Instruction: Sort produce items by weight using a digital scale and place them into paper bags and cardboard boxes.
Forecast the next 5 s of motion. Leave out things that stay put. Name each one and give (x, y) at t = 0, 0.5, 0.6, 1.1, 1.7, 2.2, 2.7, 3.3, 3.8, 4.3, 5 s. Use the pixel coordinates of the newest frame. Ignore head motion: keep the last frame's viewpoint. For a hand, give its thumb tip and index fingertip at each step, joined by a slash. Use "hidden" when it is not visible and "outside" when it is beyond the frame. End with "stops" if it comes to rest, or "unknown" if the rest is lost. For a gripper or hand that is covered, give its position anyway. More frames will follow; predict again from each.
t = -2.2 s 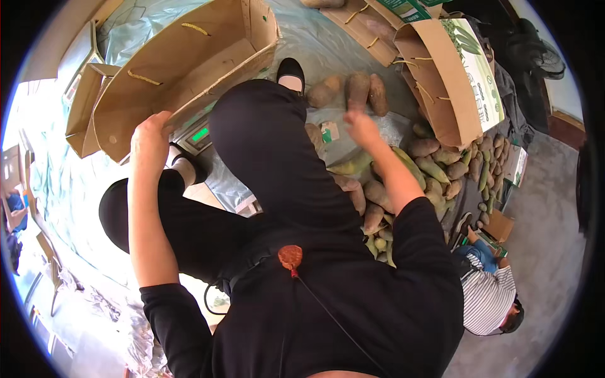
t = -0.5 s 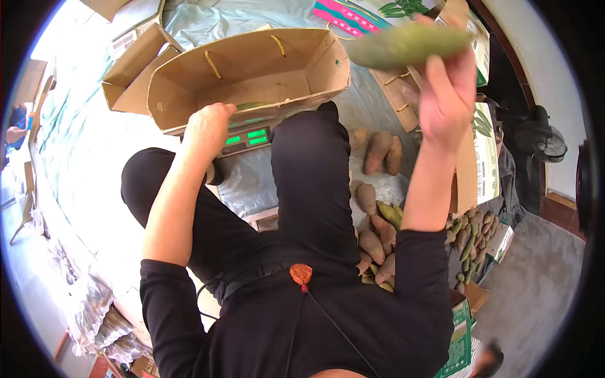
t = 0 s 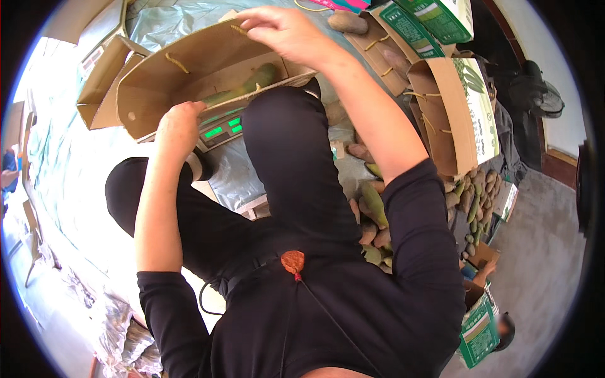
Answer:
brown radish: hidden hidden (382, 187) (375, 174) (363, 157) (295, 17) (179, 98) stops
white and green radish gift box: (477, 323) (477, 323) (477, 323) (477, 323) (477, 323) (477, 323) (477, 323) (398, 111) (383, 113) (371, 118) (359, 65)
right hand: (250, 34)/(239, 19) (354, 138)/(355, 131) (344, 158)/(346, 149) (369, 179)/(372, 164) (353, 170)/(369, 154) (293, 52)/outside (199, 54)/(208, 16) (338, 114)/(360, 101) (356, 195)/(366, 182) (389, 175)/(384, 172) (361, 140)/(380, 121)

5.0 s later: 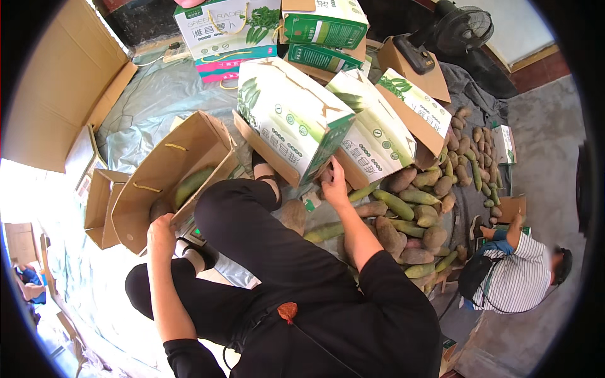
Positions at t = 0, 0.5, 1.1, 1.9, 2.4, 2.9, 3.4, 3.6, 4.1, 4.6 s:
white and green radish gift box: (293, 118) (267, 126) (264, 108) outside outside outside (339, 4) (341, 6) (345, 12) (345, 12)
white and green radish gift box: (373, 130) (373, 130) (373, 130) (373, 130) (373, 130) (373, 130) (373, 130) (373, 130) (365, 120) (365, 107)
right hand: (325, 182)/(334, 157) (327, 162)/(307, 162) (321, 127)/(311, 119) (434, 14)/(434, 2) (374, 18)/(379, 16) (370, 17)/(380, 16) (419, 134)/(424, 131) (397, 187)/(403, 185) (377, 183)/(361, 186) (386, 167)/(377, 159)

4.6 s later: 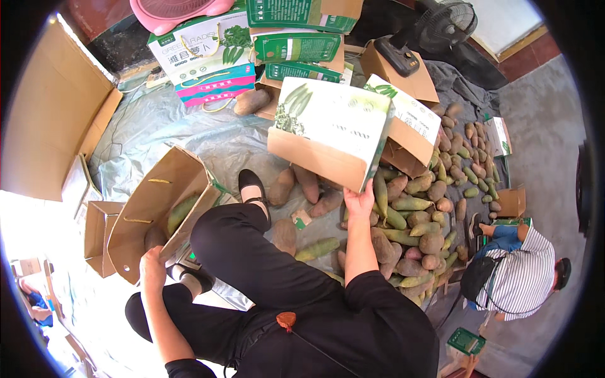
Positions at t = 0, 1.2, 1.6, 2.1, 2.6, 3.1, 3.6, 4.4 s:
white and green radish gift box: (331, 130) (387, 100) (384, 113) (371, 121) stops
brown radish: (382, 246) (382, 246) (382, 246) (382, 246) (372, 237) (253, 163) (170, 207) (190, 212)
right hand: (372, 179)/(362, 171) (432, 139)/(424, 126) (419, 161)/(402, 155) (354, 236)/(362, 219) (371, 247)/(383, 235) (281, 179)/(279, 131) (191, 192)/(168, 181) (357, 247)/(351, 229)

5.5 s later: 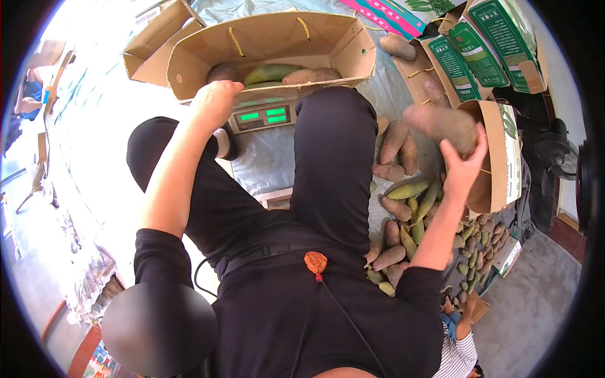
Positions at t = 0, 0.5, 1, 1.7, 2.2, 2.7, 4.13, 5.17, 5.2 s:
brown radish: (442, 127) (309, 47) (314, 54) stops
green radish: (371, 198) (371, 198) (371, 198) (395, 169) (408, 151) (332, 34) (266, 62) stops
left hand: (228, 97)/(238, 91) (230, 96)/(239, 91) (232, 96)/(240, 92) (231, 102)/(239, 94) (229, 100)/(239, 94) (237, 101)/(237, 94) (239, 84)/(228, 84) (220, 85)/(215, 87) (220, 85)/(216, 87)
right hand: (445, 142)/(476, 124) (334, 33)/(348, 23) (381, 170)/(383, 160) (368, 199)/(364, 189) (402, 172)/(414, 159) (359, 61)/(357, 27) (374, 193)/(377, 188) (393, 175)/(395, 165) (393, 172)/(394, 163)

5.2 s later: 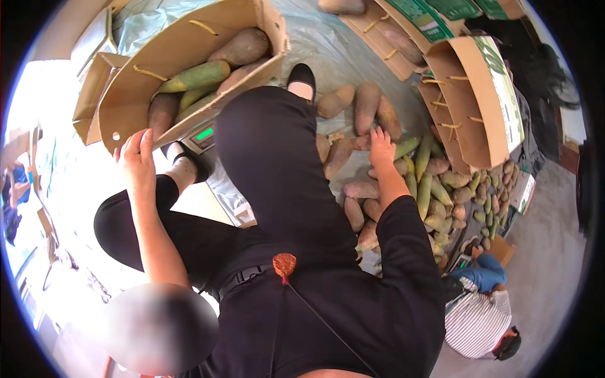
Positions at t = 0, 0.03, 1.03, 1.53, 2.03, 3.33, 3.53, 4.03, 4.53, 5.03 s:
cardboard gift box with yellow rope handles: (192, 71) (192, 71) (192, 71) (192, 71) (192, 71) (185, 76) (148, 95) (115, 228) (202, 279) (192, 291)
brown radish: (369, 143) (367, 142) (312, 19) (193, 100) (193, 100) (193, 100) (193, 100) (193, 100) (193, 100) hidden
left hand: (147, 133)/(147, 134) (148, 133)/(148, 134) (157, 127)/(157, 131) (146, 125)/(150, 126) (115, 126)/(117, 119) (124, 128)/(130, 129) (100, 151)/(108, 151) (119, 277)/(124, 271) (197, 308)/(199, 307) (149, 281)/(142, 280)
right hand: (373, 142)/(372, 131) (372, 140)/(371, 130) (281, 49)/(293, 6) (193, 46)/(194, 22) (295, 17)/(302, 5) (281, 17)/(291, 9) (230, 12)/(242, 3) (116, 170)/(117, 160) (194, 255)/(192, 249) (98, 231)/(100, 225)

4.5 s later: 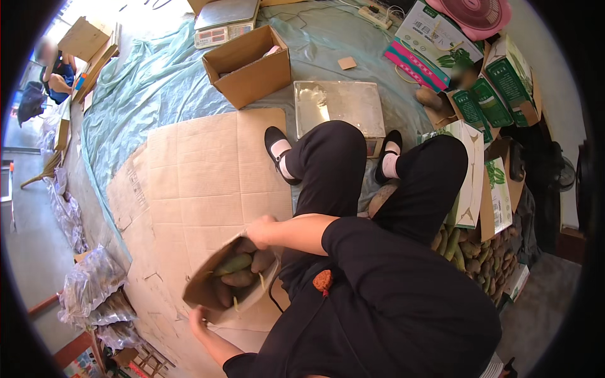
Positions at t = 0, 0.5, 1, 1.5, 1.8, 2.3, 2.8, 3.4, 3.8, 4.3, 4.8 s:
cardboard gift box with yellow rope handles: (233, 276) (250, 273) (250, 273) (250, 273) (250, 273) hidden hidden hidden hidden hidden hidden
white and green radish gift box: (463, 170) (463, 170) (461, 166) (453, 181) (447, 195) (441, 204) (487, 136) (369, 79) (355, 95) stops
left hand: (200, 306)/(201, 306) (176, 250)/(165, 246) (252, 249)/(249, 241) (244, 116)/(242, 114) (456, 111)/(450, 96) (475, 172)/(461, 161) (489, 112)/(485, 83) (292, 64)/(298, 66) (273, 80)/(275, 75) (333, 120)/(335, 93) (326, 118)/(326, 110)
right hand: (260, 242)/(257, 237) (240, 144)/(240, 142) (477, 163)/(487, 160) (465, 223)/(465, 223) (453, 245)/(457, 243) (443, 249)/(430, 245) (498, 192)/(499, 182) (427, 108)/(423, 96) (419, 124)/(413, 117) (415, 209)/(416, 206) (400, 211)/(397, 202)

